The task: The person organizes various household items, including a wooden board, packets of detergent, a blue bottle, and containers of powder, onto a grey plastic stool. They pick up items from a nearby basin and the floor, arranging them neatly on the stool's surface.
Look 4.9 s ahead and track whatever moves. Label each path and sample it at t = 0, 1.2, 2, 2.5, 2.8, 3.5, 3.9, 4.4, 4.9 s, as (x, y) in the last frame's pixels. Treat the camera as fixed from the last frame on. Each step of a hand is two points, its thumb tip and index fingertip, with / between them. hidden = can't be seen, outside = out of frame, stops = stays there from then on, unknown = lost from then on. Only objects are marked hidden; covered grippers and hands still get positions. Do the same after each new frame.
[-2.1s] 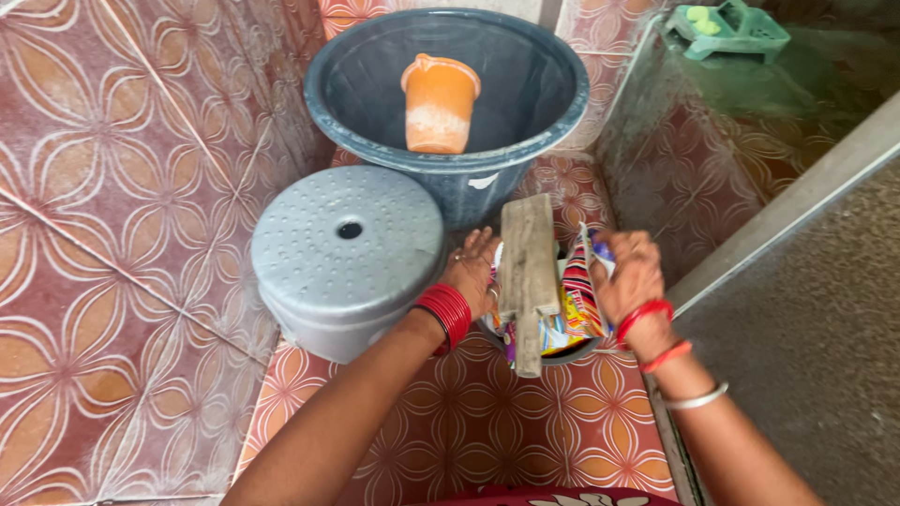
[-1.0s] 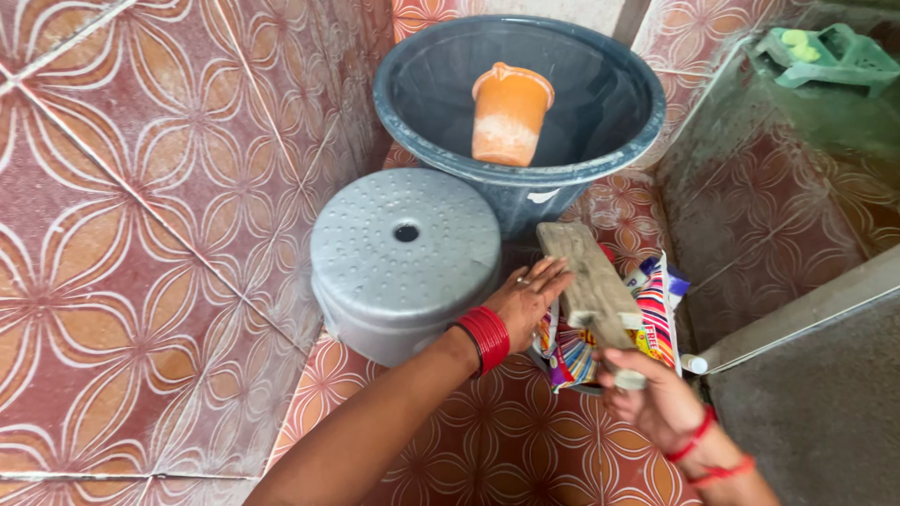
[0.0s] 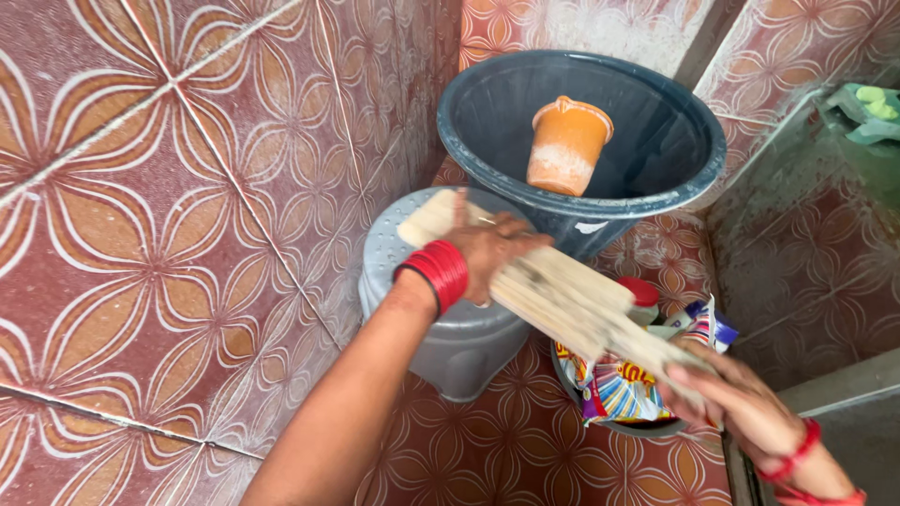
wooden washing paddle: (541, 288) (462, 223) (422, 263) (376, 228) (372, 235) (382, 245) (374, 236) (361, 250) (361, 250)
left hand: (476, 305)/(547, 241) (466, 257)/(458, 192) (436, 299)/(398, 233) (410, 243)/(339, 234) (404, 249)/(334, 232) (355, 253)/(350, 260) (380, 258)/(353, 231) (437, 266)/(401, 229) (387, 267)/(395, 229)
right hand: (683, 376)/(666, 359) (548, 346)/(550, 324) (539, 372)/(537, 347) (410, 288)/(419, 246) (407, 294)/(413, 252) (506, 279)/(544, 265) (504, 282)/(549, 275) (473, 280)/(512, 240) (493, 289)/(514, 251)

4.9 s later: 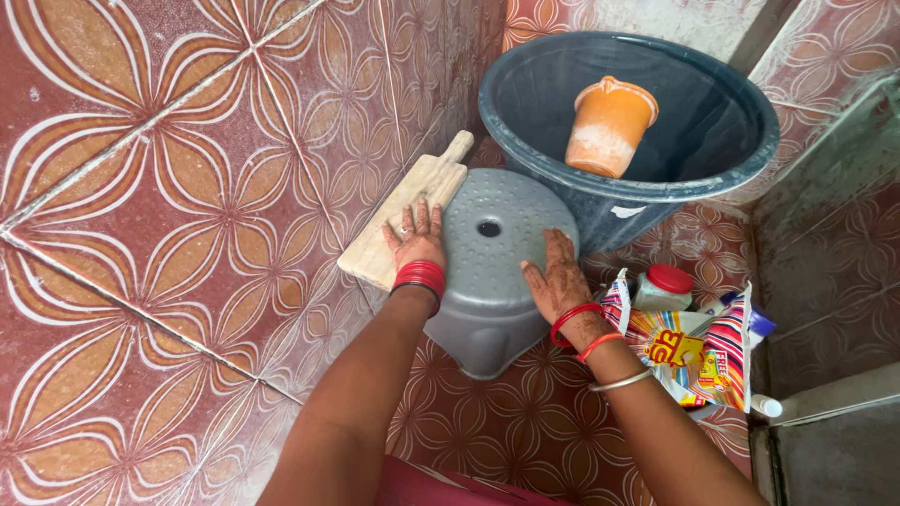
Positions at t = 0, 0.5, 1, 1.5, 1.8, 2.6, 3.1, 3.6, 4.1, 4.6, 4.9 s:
large colourful detergent packet: (685, 353) (685, 353) (685, 353) (685, 353) (685, 353) (674, 362) (702, 341) (703, 268) (597, 264) (533, 191) (536, 184)
left hand: (425, 239)/(436, 204) (467, 248)/(445, 215) (475, 245)/(446, 211) (611, 287)/(593, 238) (627, 331)/(628, 284) (604, 332)/(615, 281) (596, 308)/(596, 254) (616, 320)/(603, 202) (584, 305)/(585, 256) (508, 217)/(502, 187) (512, 202)/(497, 174)
right hand: (527, 267)/(550, 232) (513, 272)/(540, 238) (514, 292)/(549, 258) (692, 262)/(705, 245) (777, 324)/(773, 311) (718, 354)/(747, 352) (741, 310)/(751, 290) (786, 231)/(780, 221) (658, 217)/(654, 202) (553, 275)/(599, 217) (519, 255)/(557, 218)

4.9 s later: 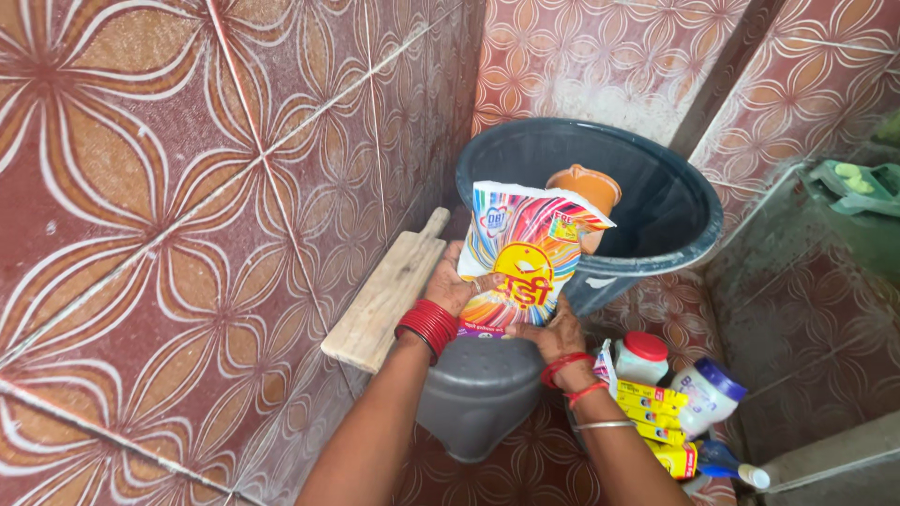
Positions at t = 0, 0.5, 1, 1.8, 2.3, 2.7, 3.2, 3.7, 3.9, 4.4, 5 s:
large colourful detergent packet: (523, 261) (501, 225) (504, 223) (503, 223) (510, 223) (511, 219) (526, 219) stops
small colourful detergent packet: (603, 368) (603, 368) (603, 368) (603, 368) (603, 368) (603, 368) (603, 368) (603, 368) (603, 368) (598, 397) (646, 386)
left hand: (501, 279)/(483, 252) (452, 261)/(453, 238) (457, 294)/(454, 248) (464, 294)/(455, 248) (480, 305)/(466, 249) (474, 294)/(462, 242) (539, 329)/(565, 262) (575, 401)/(593, 361) (565, 405)/(579, 362) (548, 397)/(565, 347) (577, 367)/(551, 295)
right hand: (509, 330)/(543, 291) (490, 287)/(530, 270) (496, 290)/(529, 268) (518, 253)/(525, 236) (522, 261)/(537, 242) (525, 269)/(548, 252) (646, 311)/(647, 289) (646, 400)/(650, 401) (602, 425)/(596, 410) (608, 394)/(612, 396) (692, 360)/(683, 357)

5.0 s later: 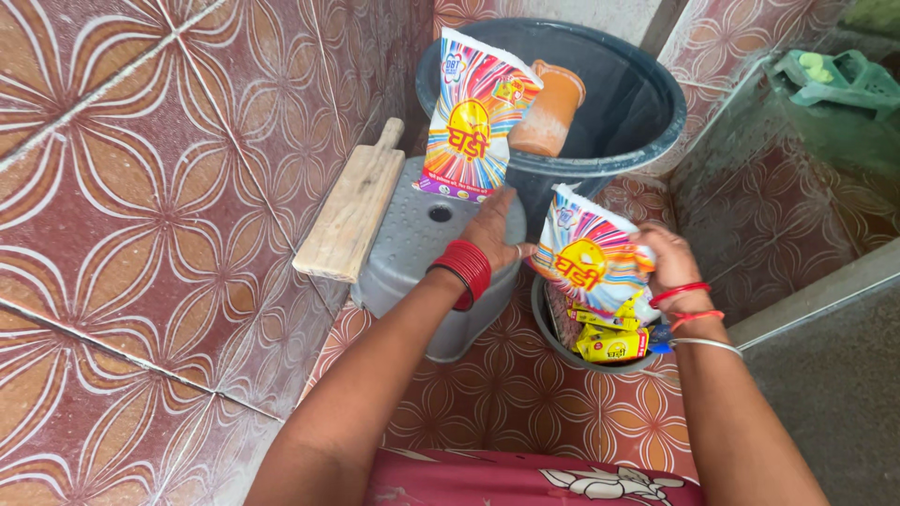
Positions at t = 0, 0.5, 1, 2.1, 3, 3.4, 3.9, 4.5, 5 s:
small colourful detergent packet: (591, 256) (572, 221) (480, 166) (432, 167) (426, 162) stops
left hand: (533, 251)/(509, 185) (530, 273)/(532, 211) (453, 213)/(448, 182) (420, 200)/(379, 163) (475, 230)/(457, 164) (516, 249)/(481, 192) (563, 279)/(536, 222) (568, 327)/(571, 272) (570, 323)/(564, 280)
right hand: (638, 237)/(630, 236) (642, 191)/(632, 185) (520, 229)/(533, 190) (468, 218)/(482, 188) (518, 233)/(531, 182) (586, 255)/(612, 208) (663, 279)/(689, 250) (695, 330)/(711, 317) (647, 338)/(659, 331)

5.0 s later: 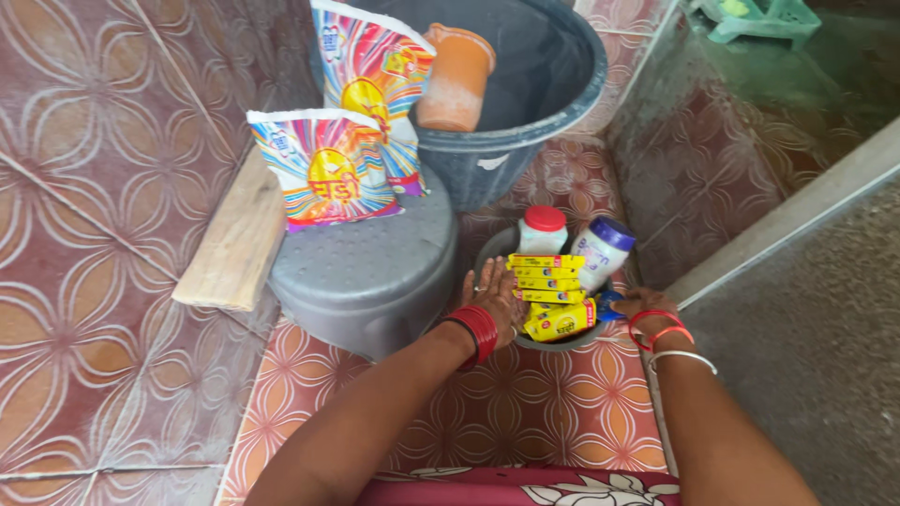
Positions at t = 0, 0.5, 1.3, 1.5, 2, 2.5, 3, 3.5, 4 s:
blue bottle with white cap: (610, 305) (624, 252) (366, 217) (273, 186) (151, 236) (156, 240) (166, 227) (188, 196) (182, 190)
left hand: (522, 314)/(509, 267) (514, 304)/(505, 233) (434, 236)/(420, 198) (335, 202)/(307, 174) (216, 238)/(170, 226) (220, 244)/(177, 232) (222, 229)/(189, 216) (237, 200)/(201, 189) (232, 208)/(188, 184)
right hand: (614, 307)/(627, 296) (650, 246)/(649, 229) (434, 210)/(441, 161) (395, 219)/(395, 178) (324, 271)/(314, 250) (323, 282)/(309, 264) (319, 307)/(309, 288) (325, 303)/(315, 291) (319, 306)/(309, 296)

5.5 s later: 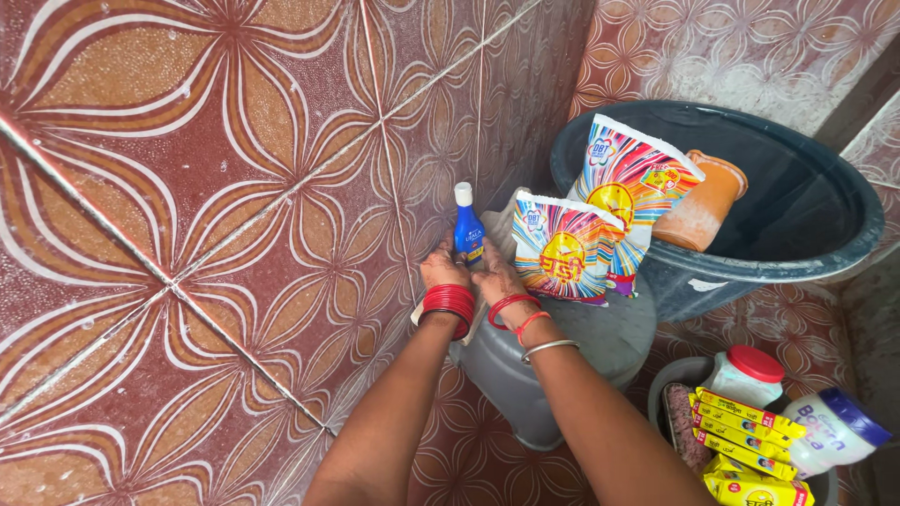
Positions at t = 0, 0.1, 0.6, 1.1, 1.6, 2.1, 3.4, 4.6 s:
blue bottle with white cap: (468, 231) (469, 230) (466, 231) (465, 231) (470, 229) (471, 231) (526, 287) (521, 282)
left hand: (461, 254)/(450, 229) (464, 256)/(451, 229) (465, 256)/(446, 232) (461, 259)/(440, 237) (473, 255)/(451, 237) (469, 250)/(454, 237) (511, 295)/(516, 274) (488, 257)/(491, 224)
right hand: (477, 277)/(487, 238) (477, 276)/(488, 237) (476, 278)/(487, 239) (498, 293)/(503, 256) (564, 306)/(551, 287) (573, 307)/(556, 290) (533, 309)/(541, 294) (552, 323)/(557, 296)

